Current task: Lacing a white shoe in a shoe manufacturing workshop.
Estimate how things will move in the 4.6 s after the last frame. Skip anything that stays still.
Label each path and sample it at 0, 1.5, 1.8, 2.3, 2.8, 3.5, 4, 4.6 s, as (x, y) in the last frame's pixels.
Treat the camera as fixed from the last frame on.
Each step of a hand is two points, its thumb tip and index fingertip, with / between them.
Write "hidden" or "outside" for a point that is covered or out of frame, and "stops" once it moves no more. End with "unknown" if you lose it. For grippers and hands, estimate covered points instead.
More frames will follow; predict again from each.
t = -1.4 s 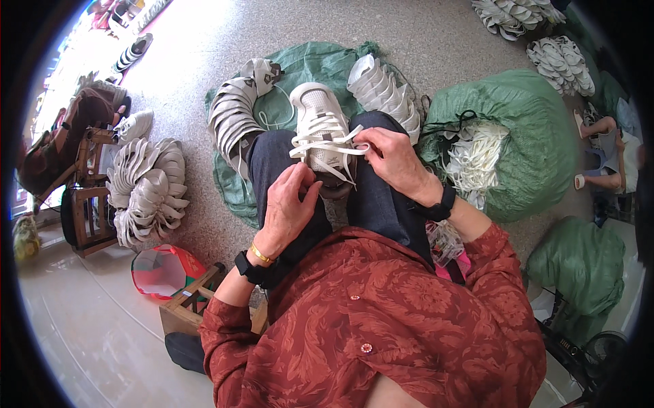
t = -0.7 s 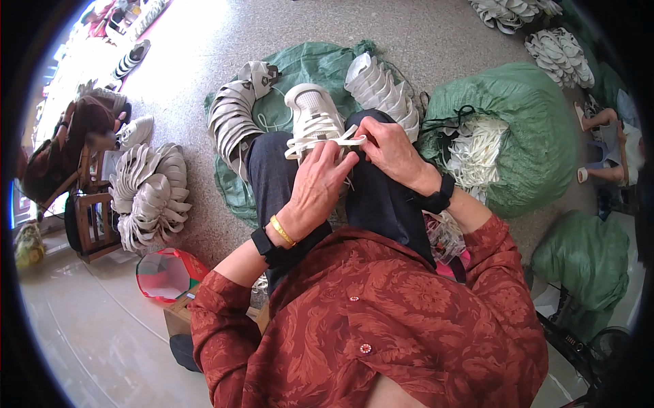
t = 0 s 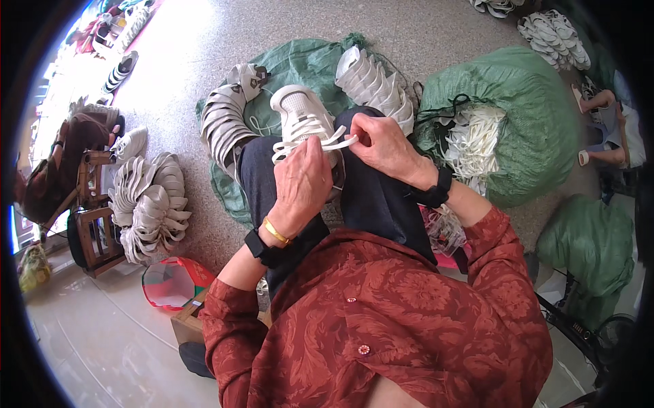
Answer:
stack of laced white shoe uppers: (305, 128) (272, 143) (284, 137) (305, 138) (251, 99) (269, 38) (342, 30) (342, 56)
left hand: (325, 153)/(317, 151) (288, 185)/(266, 173) (304, 188)/(285, 172) (314, 175)/(297, 149) (248, 137)/(221, 119) (279, 86)/(253, 71) (224, 135)/(220, 139) (241, 160)/(239, 162)
right hand: (350, 138)/(358, 134) (342, 175)/(340, 162) (343, 177)/(334, 164) (364, 144)/(358, 137) (333, 118)/(318, 97) (299, 63)/(289, 23) (348, 53)/(342, 38) (347, 74)/(346, 75)

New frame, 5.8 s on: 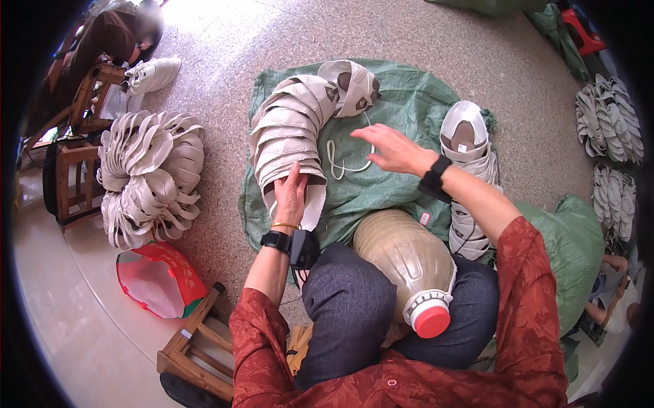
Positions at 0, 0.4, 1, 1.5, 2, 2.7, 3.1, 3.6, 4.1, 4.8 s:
stack of unlaced white shoe uppers: (289, 163) (288, 159) (286, 164) (284, 187) (283, 197) (265, 231) (267, 230) (232, 243) (232, 245) (219, 255)
white tying lace: (347, 166) (347, 166) (347, 166) (347, 166) (347, 166) (304, 187) (306, 180) (280, 264) (399, 134) (364, 403)
left hand: (295, 163)/(294, 160) (283, 157)/(288, 156) (286, 167)/(279, 163) (287, 197)/(280, 190) (275, 207)/(272, 198) (237, 254)/(247, 233) (236, 259)/(249, 236) (209, 269)/(220, 245) (209, 271)/(221, 246) (199, 284)/(209, 257)
right hand: (371, 157)/(353, 132) (315, 156)/(298, 125) (305, 149)/(302, 127) (312, 161)/(313, 130) (318, 182)/(313, 155) (319, 247)/(293, 236) (309, 228)/(285, 212) (283, 312)/(297, 299) (477, 184)/(469, 169) unknown

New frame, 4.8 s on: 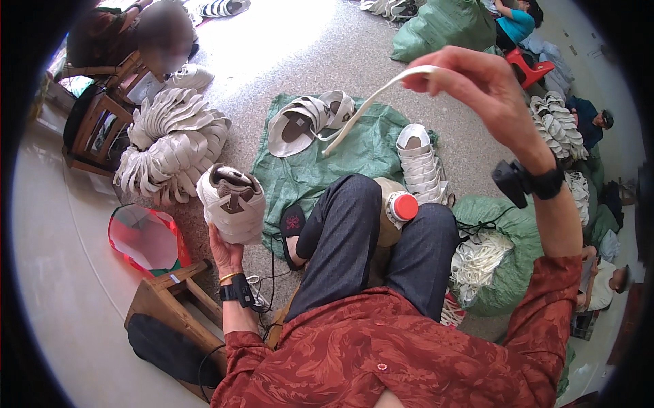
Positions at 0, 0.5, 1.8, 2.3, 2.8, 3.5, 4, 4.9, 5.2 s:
stack of unlaced white shoe uppers: (232, 203) (228, 209) (311, 145) (426, 138) (448, 166) (436, 193) (410, 208) (424, 211) (427, 212)
white tying lace: (378, 93) (301, 65) hidden (297, 188) (297, 188) (297, 188) (297, 188) hidden hidden
left hand: (209, 223)/(219, 208) (205, 231)/(215, 214) (279, 170)/(271, 150) (394, 146)/(370, 118) (419, 166)/(410, 136) (393, 217)/(400, 197) (381, 207)/(389, 202) (416, 224)/(410, 200) (416, 221)/(414, 196)
right hand: (435, 71)/(420, 78) (332, 33)/(321, 36) (352, 179)/(358, 123) (468, 170)/(461, 135) (489, 196)/(482, 171) (460, 241)/(462, 205) (422, 263)/(422, 241) (408, 262)/(405, 245) (398, 268)/(408, 249)

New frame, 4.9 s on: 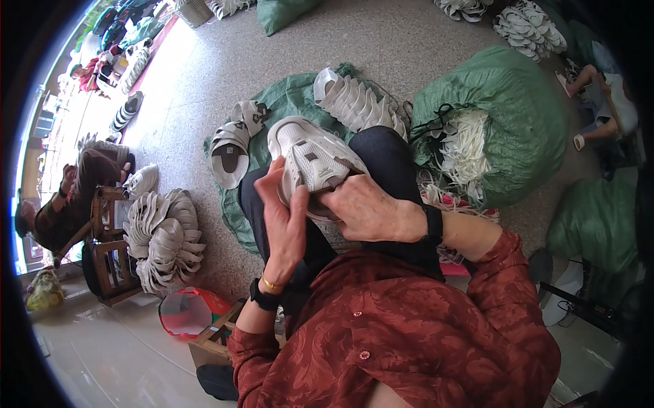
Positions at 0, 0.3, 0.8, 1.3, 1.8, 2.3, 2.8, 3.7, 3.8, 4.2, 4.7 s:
white shoelace: hidden hidden hidden hidden hidden hidden hidden (428, 200) (426, 199) (435, 193) (430, 163)
left hand: (300, 187)/(284, 169) (311, 178)/(295, 158) (301, 178)/(287, 160) (293, 181)/(282, 164) (289, 181)/(289, 168) (295, 185)/(293, 173) (283, 186)/(280, 177) (274, 186)/(271, 180) (273, 186)/(270, 181) (275, 186)/(273, 178) (275, 178)/(272, 171)
right hand: (344, 215)/(329, 202) (331, 229)/(328, 206) (348, 186)/(346, 163) (329, 190)/(302, 174) (326, 192)/(297, 184) (345, 195)/(325, 167) (349, 204)/(340, 175) (431, 203)/(435, 200) (429, 203)/(433, 201) (441, 189)/(439, 193) (425, 143)/(416, 139)

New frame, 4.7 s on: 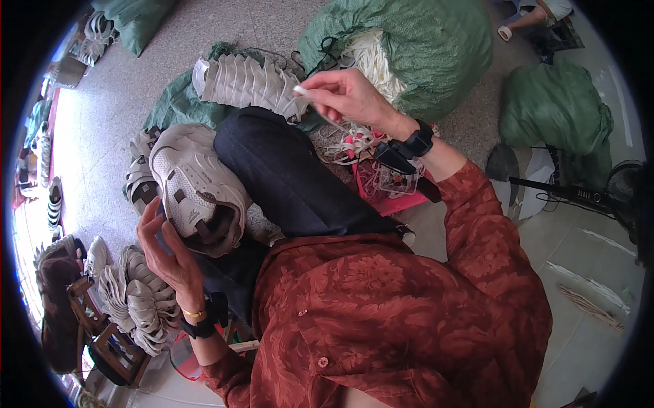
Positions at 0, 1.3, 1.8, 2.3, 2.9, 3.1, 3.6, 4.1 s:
white shoelace: (322, 114) (260, 144) (202, 204) (206, 195) (210, 201) (206, 197) (200, 166) (195, 165)
left hand: (163, 222)/(160, 214) (163, 220)/(176, 230) (192, 205)/(189, 211) (189, 205)/(178, 206) (198, 210)/(188, 211) (195, 207)/(185, 213) (188, 181)/(174, 189) (186, 180)/(173, 190)
right hand: (306, 95)/(297, 94) (352, 76)/(354, 70) (207, 196)/(197, 195) (213, 191)/(212, 184) (217, 200)/(212, 194) (217, 195)/(217, 188) (203, 162)/(208, 155) (194, 163)/(200, 157)

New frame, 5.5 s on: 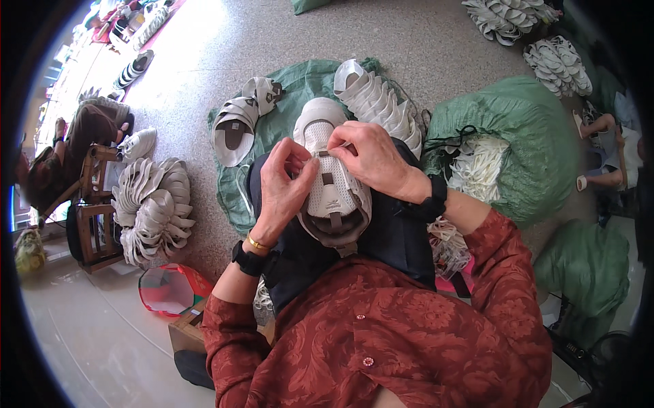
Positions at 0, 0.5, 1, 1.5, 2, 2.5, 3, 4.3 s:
left hand: (315, 161)/(306, 159) (317, 155)/(310, 151) (250, 160)/(249, 161) (266, 185)/(253, 189) (254, 177)/(251, 175) (201, 197)/(199, 199) (117, 242)/(116, 243) (99, 247)/(100, 246)
right hand: (334, 147)/(337, 146) (328, 151)/(333, 143) (358, 152)/(357, 147) (368, 166)/(365, 159) (371, 165)/(371, 159) (445, 165)/(441, 161) (514, 171)/(509, 165) (540, 149)/(538, 152)

